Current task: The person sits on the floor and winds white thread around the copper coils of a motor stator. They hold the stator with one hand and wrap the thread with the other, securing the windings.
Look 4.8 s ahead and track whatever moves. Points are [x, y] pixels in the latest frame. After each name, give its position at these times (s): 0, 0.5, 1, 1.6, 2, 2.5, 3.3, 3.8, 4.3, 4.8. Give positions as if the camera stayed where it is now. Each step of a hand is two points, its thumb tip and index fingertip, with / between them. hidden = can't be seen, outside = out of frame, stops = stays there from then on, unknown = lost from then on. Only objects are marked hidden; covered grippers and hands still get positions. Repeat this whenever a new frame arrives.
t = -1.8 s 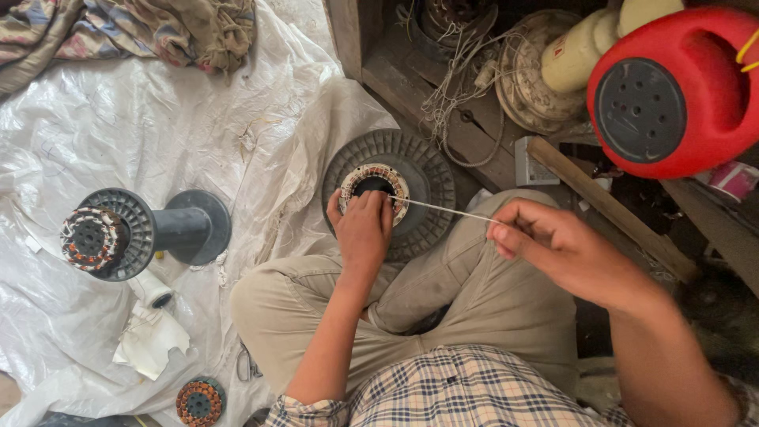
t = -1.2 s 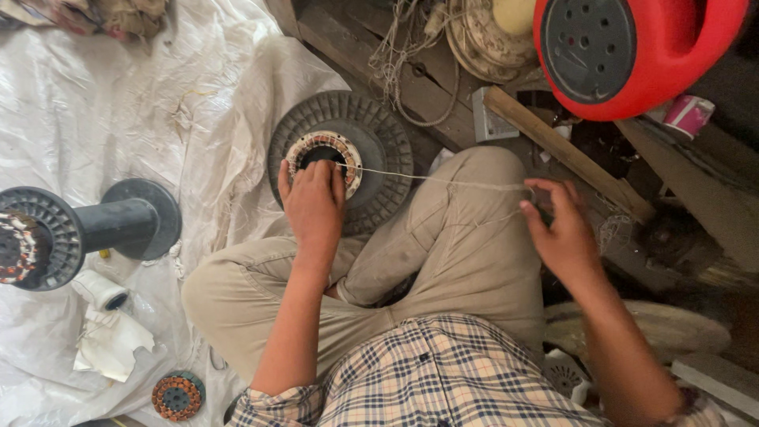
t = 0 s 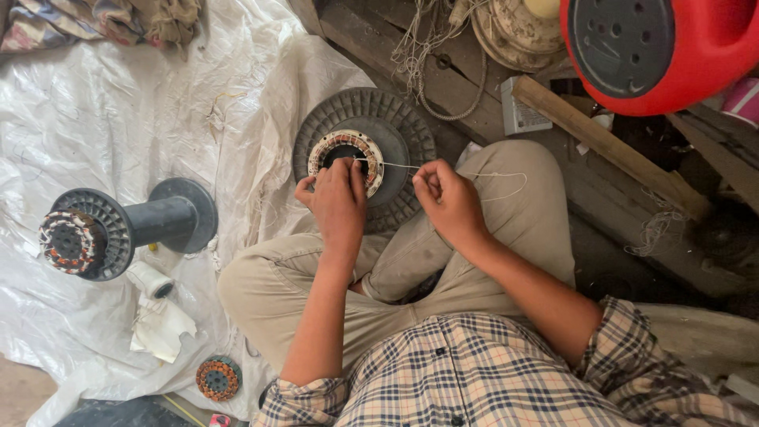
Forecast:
right hand: [416, 181]/[422, 180] [413, 185]/[407, 184] [413, 191]/[406, 192] [414, 188]/[407, 187] [412, 185]/[406, 185] [408, 195]/[402, 193] [401, 200]/[407, 208] [396, 203]/[405, 208] [398, 203]/[409, 201] [404, 185]/[413, 186]

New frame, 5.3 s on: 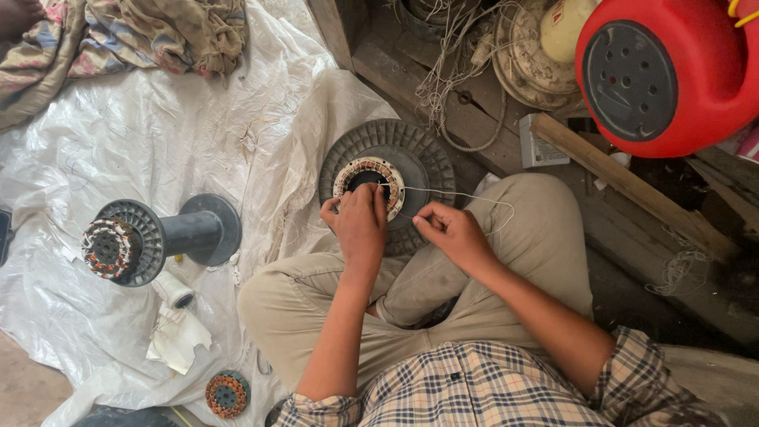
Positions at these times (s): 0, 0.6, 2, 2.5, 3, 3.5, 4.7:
white binding thread: [463, 195] [461, 196] [461, 196] [460, 197] [458, 200] [459, 198] [374, 185]
right hand: [417, 222]/[422, 225] [419, 219]/[424, 219] [408, 210]/[418, 211] [399, 217]/[407, 219] [400, 212]/[408, 214] [396, 211]/[410, 196] [377, 176]/[377, 173]

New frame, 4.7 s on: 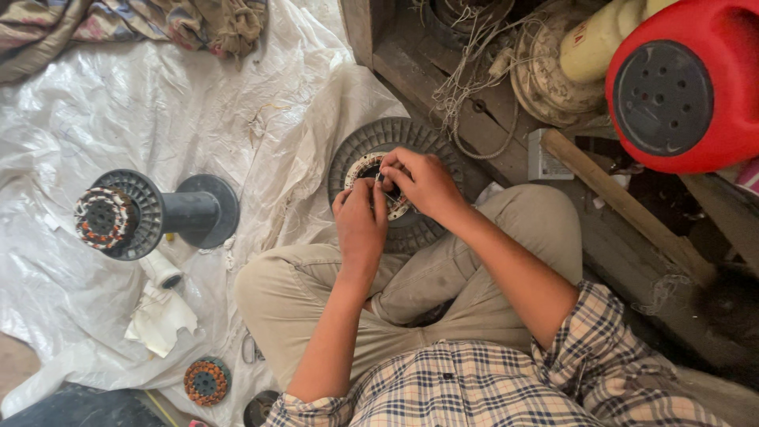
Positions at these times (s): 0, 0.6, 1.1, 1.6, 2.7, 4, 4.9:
white binding thread: [382, 178] [383, 164] [461, 244] [417, 216] [416, 208] [411, 200] [411, 199]
left hand: [380, 185]/[376, 185] [374, 180]/[375, 182] [381, 183]/[382, 187] [391, 188]/[390, 187] [397, 200]/[397, 190] [399, 197]/[390, 183] [399, 195]/[394, 188]
right hand: [386, 170]/[385, 167] [443, 152]/[437, 146] [542, 316]/[535, 316] [426, 226]/[430, 201] [442, 192]/[440, 204] [410, 205]/[415, 199] [409, 203]/[418, 201]

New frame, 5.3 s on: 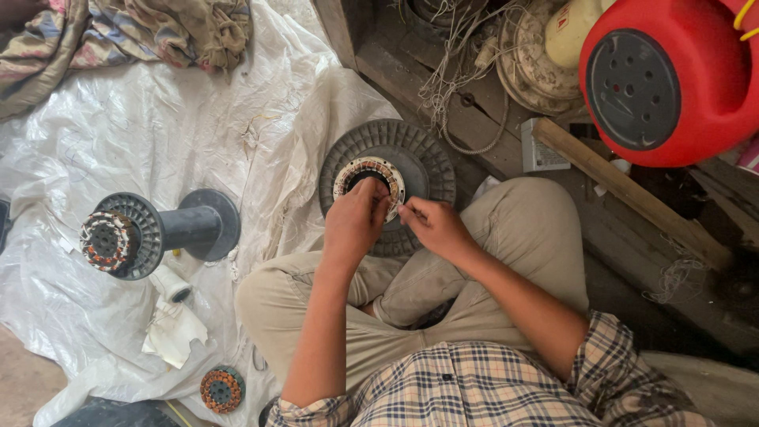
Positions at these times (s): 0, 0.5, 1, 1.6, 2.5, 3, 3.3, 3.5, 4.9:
white-rimmed copper motor stator: [369, 190] [366, 189] [369, 188] [365, 193] [359, 193] [349, 192] [351, 196] [350, 197] [357, 192]
white binding thread: [400, 206] [404, 203] [403, 203] [412, 201] [384, 193] [380, 199] [396, 169] [423, 211] [425, 169]
left hand: [388, 198]/[380, 194] [388, 197]/[380, 193] [391, 209]/[384, 195] [398, 209]/[391, 184] [391, 213]/[384, 199] [379, 208]/[370, 205] [374, 199]/[366, 202] [372, 195]/[363, 200] [370, 189]/[364, 192]
right hand: [400, 210]/[407, 221] [406, 204]/[411, 216] [407, 201]/[413, 219] [420, 188]/[429, 209] [378, 191]/[390, 183] [372, 193]/[383, 182] [395, 172]/[404, 153] [418, 181]/[409, 173] [403, 219]/[405, 212]

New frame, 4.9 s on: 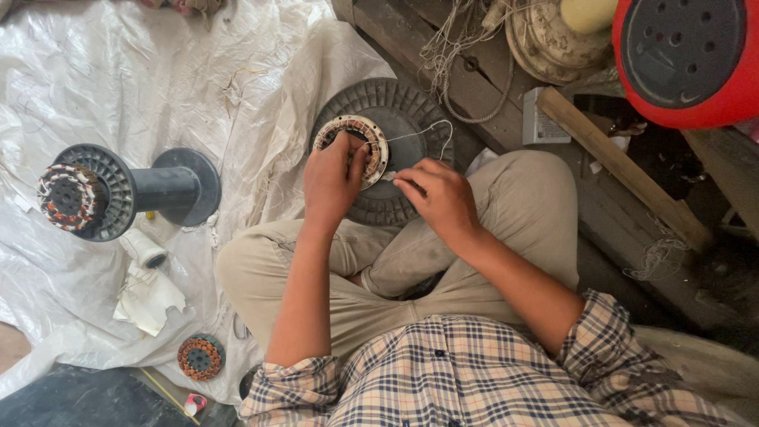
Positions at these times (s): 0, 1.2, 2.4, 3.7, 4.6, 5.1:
white binding thread: [423, 130] [417, 135] [374, 144] [388, 165] [395, 171] [387, 168]
left hand: [365, 149]/[358, 152] [359, 147]/[354, 150] [352, 143]/[350, 145] [371, 152]/[368, 147] [370, 169]/[375, 150] [372, 169]/[372, 142]
right hand: [398, 183]/[399, 175] [381, 174]/[383, 161] [412, 114]/[402, 116] [391, 172]/[395, 161] [428, 163]/[418, 172] [389, 169]/[412, 154]

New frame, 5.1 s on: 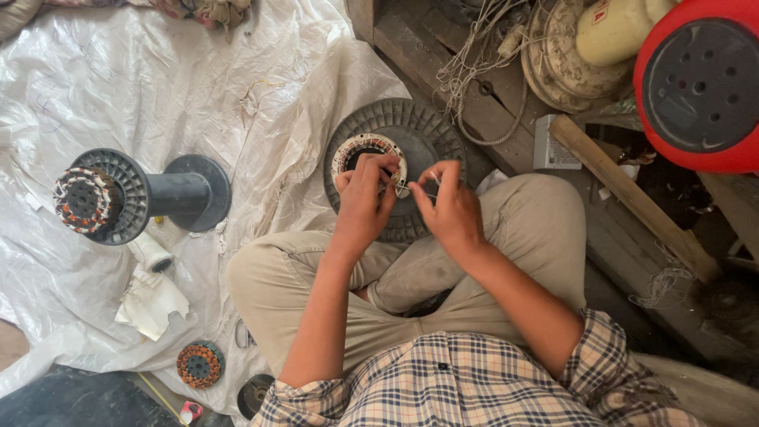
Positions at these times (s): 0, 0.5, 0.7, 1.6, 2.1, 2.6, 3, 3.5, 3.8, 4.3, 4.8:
white-rimmed copper motor stator: [369, 168] [371, 168] [370, 167] [373, 168] [373, 169] [374, 168] [374, 167] [372, 165] [376, 169] [376, 170] [389, 169]
left hand: [393, 188]/[395, 162] [386, 186]/[388, 156] [387, 184]/[385, 153] [392, 177]/[385, 156] [392, 177]/[390, 167] [391, 178]/[390, 166] [392, 178]/[389, 166] [388, 173]/[393, 167] [395, 181]/[397, 174] [398, 200]/[402, 178] [394, 206]/[398, 190]
right hand: [408, 189]/[432, 175] [407, 191]/[413, 183] [407, 188]/[412, 182] [404, 186]/[411, 184] [405, 187]/[412, 184] [406, 186]/[413, 183] [407, 184]/[414, 182] [410, 186]/[415, 197] [410, 186]/[414, 204] [418, 188]/[421, 199] [411, 192]/[412, 210]

